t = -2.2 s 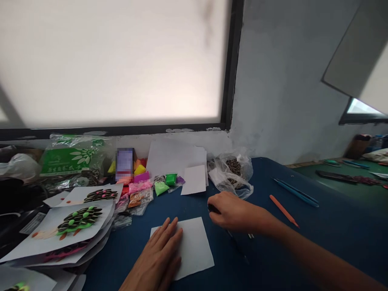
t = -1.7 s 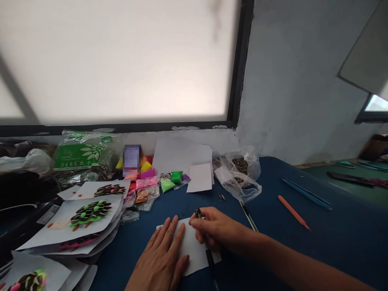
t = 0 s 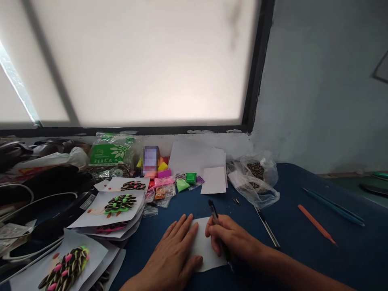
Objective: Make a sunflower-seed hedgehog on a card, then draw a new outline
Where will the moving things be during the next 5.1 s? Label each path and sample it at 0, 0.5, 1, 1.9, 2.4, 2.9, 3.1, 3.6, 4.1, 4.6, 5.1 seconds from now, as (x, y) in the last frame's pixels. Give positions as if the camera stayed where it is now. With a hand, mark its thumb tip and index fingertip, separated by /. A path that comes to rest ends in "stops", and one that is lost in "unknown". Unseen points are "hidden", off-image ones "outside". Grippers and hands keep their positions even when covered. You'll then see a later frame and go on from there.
black gel pen: (221, 235) (220, 223) (212, 242) (211, 246) (212, 248) (221, 238) (218, 248) (233, 222) (219, 244) (221, 243) (229, 227)
blank white paper card: (202, 246) (202, 246) (202, 246) (202, 246) (197, 242) (206, 246) (201, 248) (206, 246) (206, 246) (199, 241) (207, 232)
left hand: (202, 255)/(200, 224) (204, 264)/(194, 218) (200, 263)/(197, 222) (184, 243)/(187, 225) (188, 250)/(187, 224) (194, 268)/(202, 232) (192, 267)/(190, 230) (221, 241)/(217, 214) (208, 233)/(204, 209) (183, 219)/(186, 220) (191, 209)/(190, 202)
right hand: (209, 229)/(207, 234) (213, 204)/(211, 227) (204, 239)/(194, 233) (208, 243)/(202, 243) (208, 243)/(202, 243) (211, 234)/(204, 230) (208, 241)/(201, 234) (223, 213)/(213, 206) (216, 235)/(209, 236) (217, 233)/(208, 233) (217, 218)/(216, 214)

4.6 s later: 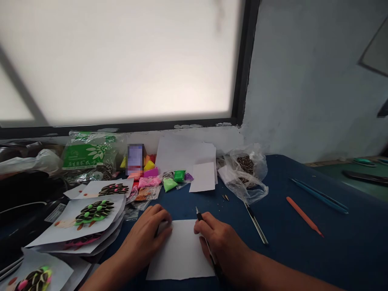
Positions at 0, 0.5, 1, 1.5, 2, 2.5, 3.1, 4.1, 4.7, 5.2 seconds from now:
black gel pen: (209, 244) (216, 227) (238, 196) (240, 193) (248, 187) (246, 186) (247, 188) (213, 232) (210, 238) (210, 242)
blank white paper card: (182, 248) (188, 240) (204, 192) (207, 190) (214, 184) (212, 184) (214, 187) (189, 255) (185, 259) (183, 258)
left hand: (169, 222)/(173, 222) (175, 212)/(175, 203) (215, 246)/(201, 213) (186, 214)/(178, 195) (190, 220)/(181, 199) (251, 245)/(240, 208) (244, 250)/(247, 224) (180, 222)/(177, 228) (173, 227)/(175, 231) (170, 228)/(170, 234)
right hand: (205, 234)/(195, 235) (204, 219)/(203, 214) (219, 183)/(224, 181) (222, 181)/(226, 179) (229, 174)/(232, 173) (229, 175)/(232, 173) (227, 177)/(230, 176) (201, 227)/(200, 225) (205, 228)/(197, 229) (205, 229)/(197, 230)

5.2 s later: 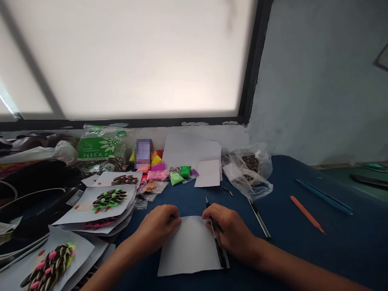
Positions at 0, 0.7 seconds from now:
left hand: (177, 219)/(177, 225) (190, 229)/(196, 223)
right hand: (211, 221)/(203, 222) (209, 226)/(204, 230)

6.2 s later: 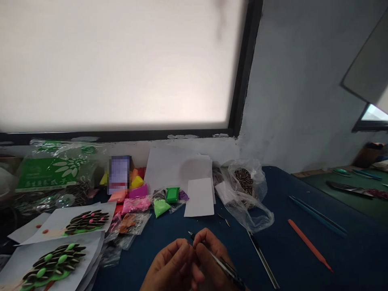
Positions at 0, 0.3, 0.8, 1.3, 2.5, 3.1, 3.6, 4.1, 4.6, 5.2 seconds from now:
black gel pen: (216, 259) (215, 259) (206, 262) (197, 268) (205, 255) (218, 244) (216, 246) (227, 275) (227, 267) (210, 266)
blank white paper card: hidden (178, 279) (178, 279) (178, 279) (178, 279) (178, 279) (178, 279) outside outside outside
right hand: (196, 244)/(195, 251) (198, 241)/(194, 249) (189, 255)/(188, 260) (181, 276)/(177, 273) (192, 256)/(188, 248) (194, 232)/(196, 238) (204, 230)/(202, 236) (207, 256)/(196, 256) (220, 251)/(205, 244) (196, 246)/(192, 244)

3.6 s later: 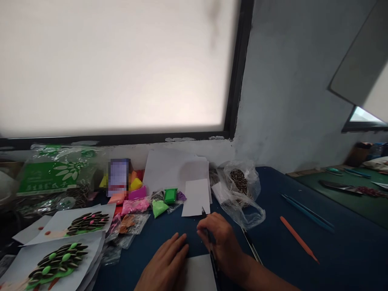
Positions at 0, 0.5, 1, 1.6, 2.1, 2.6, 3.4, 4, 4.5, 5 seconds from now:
black gel pen: (211, 243) (221, 269) (221, 262) (205, 262) (209, 259) (208, 261) (207, 261) (214, 254) (194, 253) (199, 251)
blank white paper card: (190, 280) (190, 289) (192, 287) (188, 288) (181, 288) (185, 288) outside outside stops
left hand: (179, 267)/(191, 247) (192, 280)/(194, 245) (194, 287)/(194, 245) outside/(184, 250) outside/(167, 253) outside/(176, 260) outside/(166, 260) outside/(171, 258) outside/(170, 258) outside/(173, 263)
right hand: (200, 228)/(198, 234) (203, 252)/(192, 253) (215, 248)/(201, 242) (193, 244)/(188, 242) (192, 236)/(188, 239) (192, 241)/(187, 241) (191, 245)/(187, 243) (194, 236)/(188, 234) (177, 253)/(182, 270) (180, 253)/(194, 269)

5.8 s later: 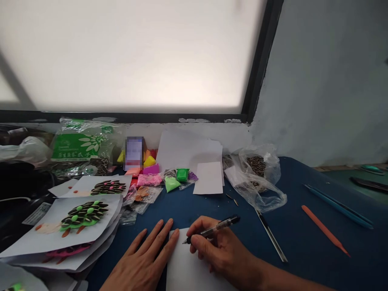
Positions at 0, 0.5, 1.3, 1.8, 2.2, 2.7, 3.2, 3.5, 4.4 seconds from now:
black gel pen: (212, 230) (204, 233) (201, 236) (204, 232) (202, 234) (201, 234) (201, 235) stops
left hand: (177, 289)/(183, 234) (185, 287)/(185, 228) (188, 287)/(186, 228) (185, 286)/(184, 227) (186, 287)/(186, 229) (186, 289)/(186, 226) outside/(185, 227) outside/(187, 227) outside/(188, 230)
right hand: (189, 234)/(188, 238) (189, 239)/(193, 249) (186, 245)/(188, 254) (188, 239)/(186, 245) (187, 244)/(186, 252) (187, 244)/(185, 252) (186, 244)/(184, 251) (186, 245)/(185, 253) (188, 248)/(186, 251)

